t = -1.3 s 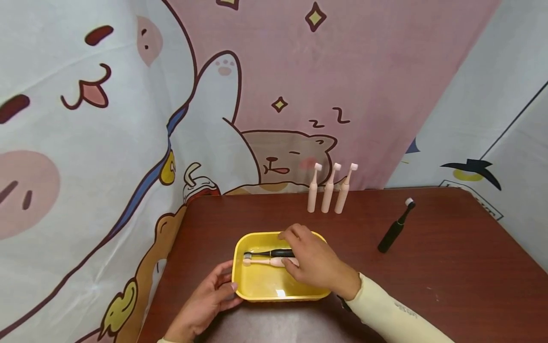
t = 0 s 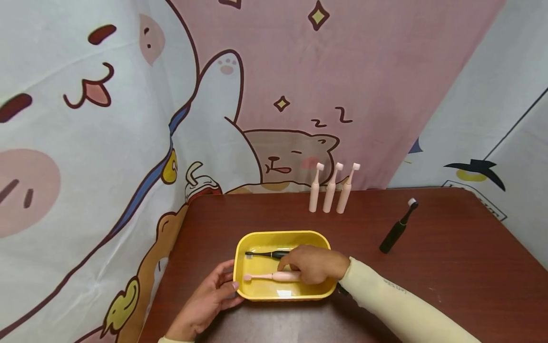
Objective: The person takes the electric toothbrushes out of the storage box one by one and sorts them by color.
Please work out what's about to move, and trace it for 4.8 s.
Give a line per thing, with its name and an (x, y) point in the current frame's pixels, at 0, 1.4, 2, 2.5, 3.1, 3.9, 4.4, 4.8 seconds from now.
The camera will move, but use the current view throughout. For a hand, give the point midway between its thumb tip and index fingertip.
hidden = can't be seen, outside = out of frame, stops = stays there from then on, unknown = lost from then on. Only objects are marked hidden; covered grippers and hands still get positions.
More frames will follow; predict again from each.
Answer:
pink electric toothbrush: (283, 276) (289, 254) (311, 219) (346, 190) (361, 187) (364, 188) stops
right hand: (295, 275) (300, 259) (320, 226) (350, 198) (368, 192) (371, 191) stops

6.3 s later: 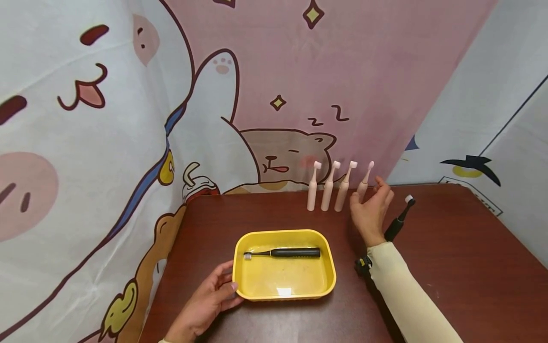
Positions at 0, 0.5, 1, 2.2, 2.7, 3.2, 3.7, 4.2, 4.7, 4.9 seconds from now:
black electric toothbrush: (283, 252) (283, 252) (283, 252) (281, 262) (282, 268) (282, 270) (280, 265) (283, 230) (307, 200) (320, 194)
right hand: (373, 185) (358, 184) (295, 223) (297, 261) (297, 263) (296, 268) (294, 264) (295, 234) (317, 208) (329, 203)

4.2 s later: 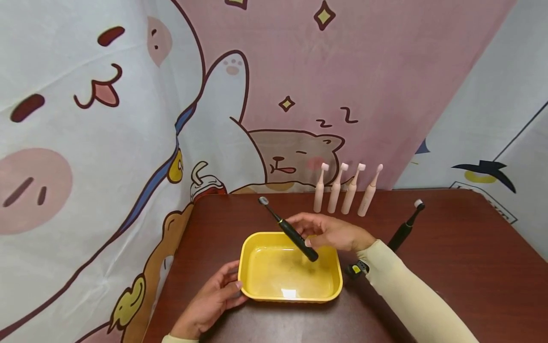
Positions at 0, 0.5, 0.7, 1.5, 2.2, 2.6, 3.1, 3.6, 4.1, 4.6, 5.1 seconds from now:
black electric toothbrush: (289, 231) (314, 201) (327, 196) (413, 200) (467, 205) (440, 215) (429, 226) (422, 229) stops
right hand: (301, 235) (324, 209) (336, 205) (417, 210) (467, 214) (443, 224) (430, 234) (423, 236) (422, 237) (420, 240) (419, 241)

